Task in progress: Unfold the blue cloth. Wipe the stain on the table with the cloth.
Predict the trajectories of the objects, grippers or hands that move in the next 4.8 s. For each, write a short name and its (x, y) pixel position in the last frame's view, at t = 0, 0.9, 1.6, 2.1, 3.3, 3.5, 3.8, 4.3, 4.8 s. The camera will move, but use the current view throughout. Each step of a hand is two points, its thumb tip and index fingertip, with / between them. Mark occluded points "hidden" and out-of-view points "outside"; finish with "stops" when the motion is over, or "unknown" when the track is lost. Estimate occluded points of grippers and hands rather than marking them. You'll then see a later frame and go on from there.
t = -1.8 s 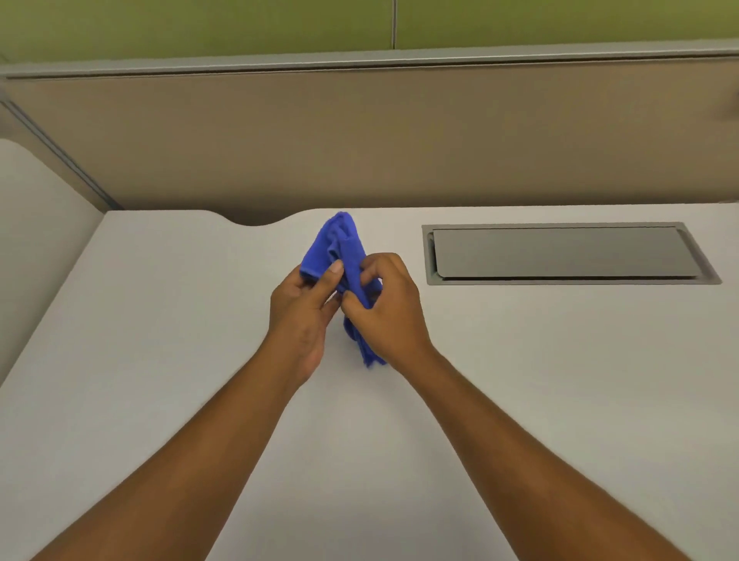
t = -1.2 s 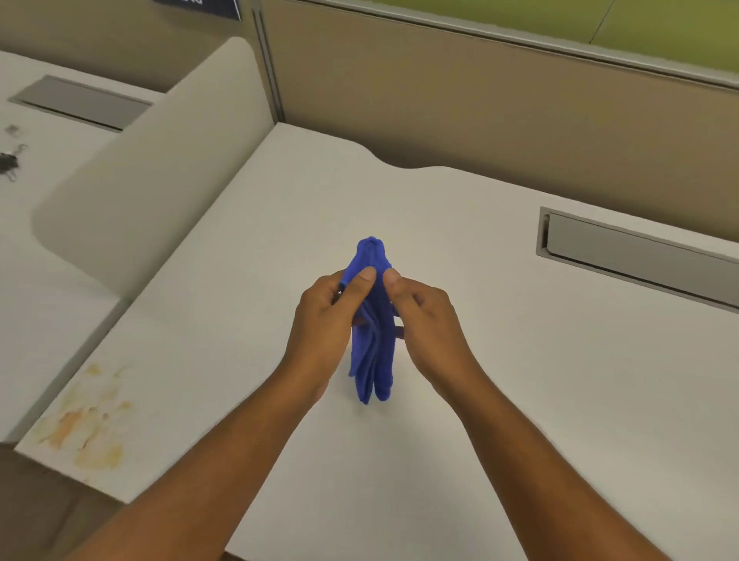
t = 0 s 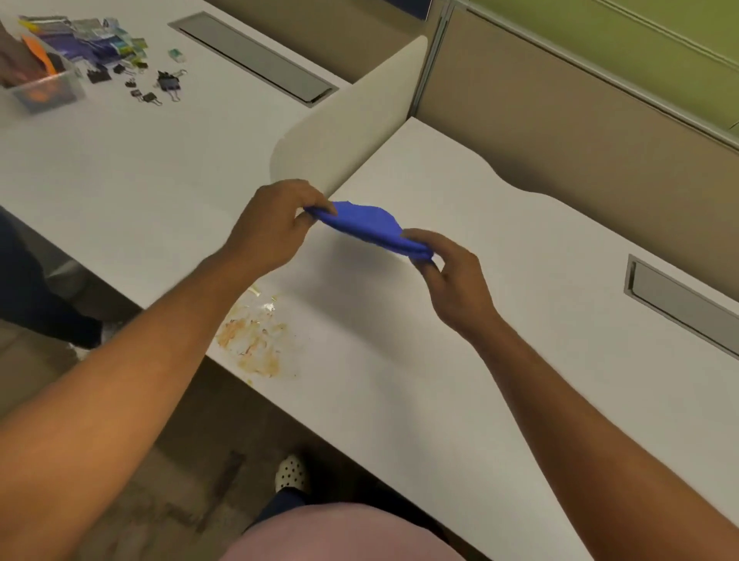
blue cloth: (369, 227) (327, 311) (267, 321) (324, 304) (283, 300) (288, 334) (342, 357) (241, 368) (243, 349)
left hand: (308, 215)/(329, 211) (327, 398)/(273, 423) (306, 420)/(272, 426) (305, 424)/(272, 426) (311, 414)/(273, 429) (311, 416)/(272, 432) (310, 418)/(273, 429) (309, 419)/(273, 427) (314, 416)/(275, 422)
right hand: (419, 257)/(404, 239) (302, 335)/(297, 278) (235, 337)/(227, 294) (310, 319)/(286, 288) (263, 309)/(249, 276) (261, 366)/(249, 307) (311, 381)/(308, 320) (222, 386)/(187, 369) (218, 365)/(202, 326)

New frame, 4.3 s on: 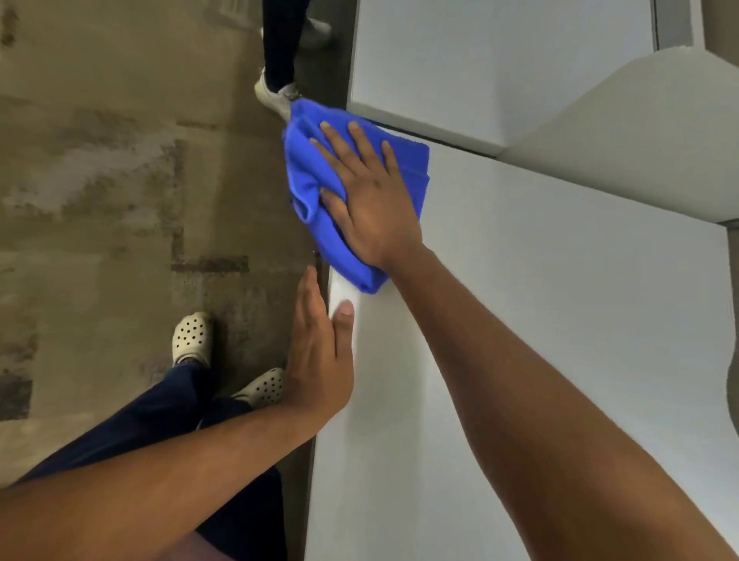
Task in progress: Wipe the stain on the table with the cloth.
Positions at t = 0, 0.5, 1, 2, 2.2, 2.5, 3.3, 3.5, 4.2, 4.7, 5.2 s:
blue cloth: (354, 191) (375, 182) (377, 224) (427, 332) (384, 236) (375, 192) (369, 188) (400, 277) (363, 280) (361, 156) (348, 220)
left hand: (339, 301)/(307, 267) (346, 304)/(314, 265) (355, 370)/(315, 321) (348, 371)/(317, 321) (347, 371)/(316, 321) (349, 373)/(317, 322) (351, 372)/(320, 321) (350, 373)/(317, 321) (349, 333)/(323, 287) (349, 306)/(316, 276) (360, 316)/(341, 299)
right hand: (324, 185)/(321, 139) (342, 168)/(371, 126) (339, 211)/(373, 172) (391, 325)/(401, 273) (353, 234)/(352, 185) (340, 184)/(361, 137) (334, 178)/(356, 132) (368, 278)/(375, 226) (353, 319)/(322, 289) (320, 150)/(344, 154) (324, 239)/(330, 180)

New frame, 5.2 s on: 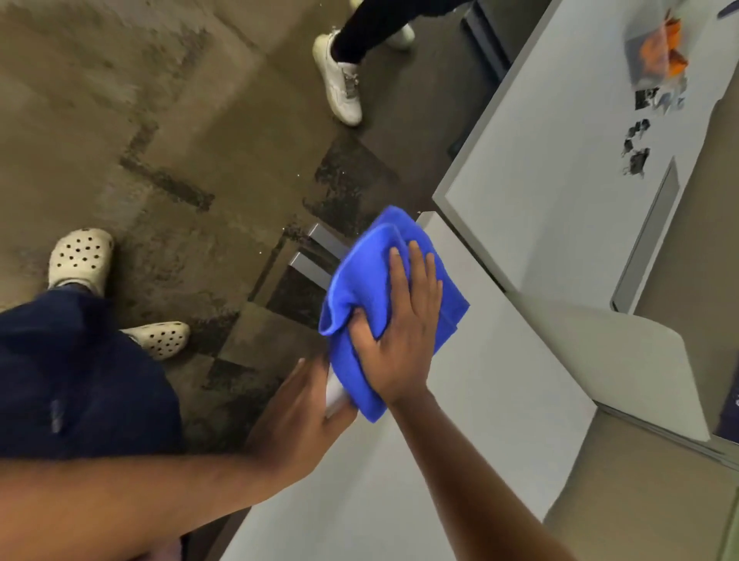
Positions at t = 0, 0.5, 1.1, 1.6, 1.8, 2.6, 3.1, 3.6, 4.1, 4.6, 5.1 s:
blue cloth: (389, 303) (422, 238) (372, 339) (407, 262) (419, 259) (416, 248) (406, 278) (383, 298) (446, 276) (376, 324) (413, 260)
left hand: (355, 395)/(345, 369) (360, 388)/(337, 343) (361, 389)/(354, 347) (363, 391)/(327, 393) (361, 391)/(326, 390) (361, 388)/(334, 350) (332, 473)/(358, 409) (329, 464)/(360, 403) (331, 470)/(363, 408) (342, 513)/(362, 435) (310, 546)/(334, 466)
right hand: (359, 307)/(391, 255) (423, 204)/(423, 221) (345, 337)/(348, 317) (398, 233)/(403, 239) (412, 237)/(435, 212) (411, 227)/(421, 210) (388, 261)/(397, 251) (359, 290)/(381, 287) (443, 253)/(457, 246) (347, 325)/(408, 283) (402, 259)/(413, 209)

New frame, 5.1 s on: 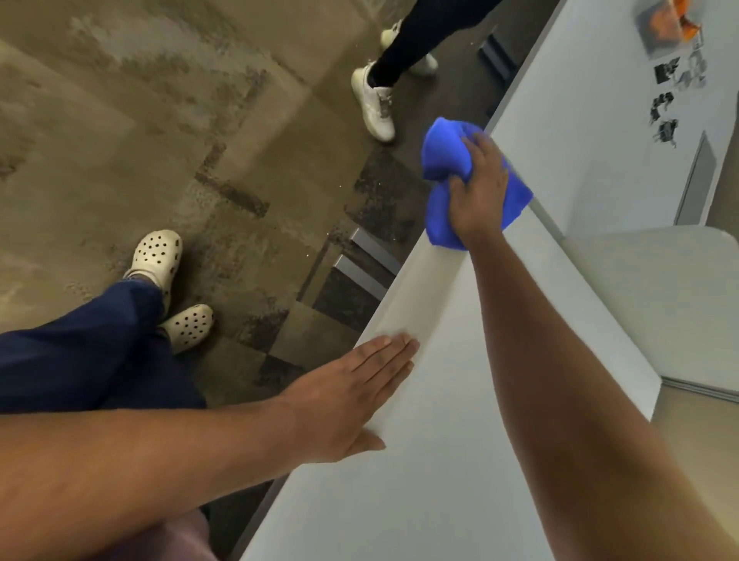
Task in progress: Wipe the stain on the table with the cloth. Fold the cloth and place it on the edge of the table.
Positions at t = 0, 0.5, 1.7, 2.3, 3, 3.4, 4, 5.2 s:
blue cloth: (468, 187) (458, 204) (481, 350) (510, 338) (485, 354) (542, 356) (497, 358) outside
left hand: (393, 429)/(413, 349) (392, 432)/(411, 351) (418, 287)/(446, 289) (470, 272)/(461, 271) (540, 314)/(544, 305) (580, 306)/(599, 317) (504, 307)/(482, 293) outside
right hand: (458, 184)/(464, 143) (446, 190)/(449, 183) (440, 367)/(468, 344) (486, 395)/(483, 380) (543, 393)/(540, 393) (566, 432)/(577, 426) (484, 439)/(476, 422) outside

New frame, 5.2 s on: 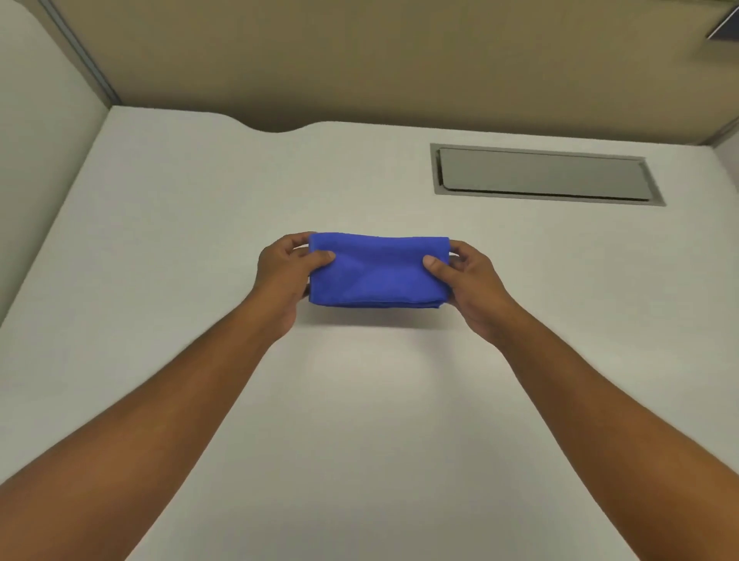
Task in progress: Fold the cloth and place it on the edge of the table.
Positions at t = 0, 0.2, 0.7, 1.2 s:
blue cloth: (379, 271) (405, 216) (414, 142) (418, 141)
left hand: (330, 255)/(322, 239) (356, 202)/(358, 190) (376, 128)/(370, 118) (371, 144)/(389, 120)
right hand: (425, 257)/(428, 244) (453, 202)/(450, 191) (455, 136)/(457, 132) (451, 137)/(445, 136)

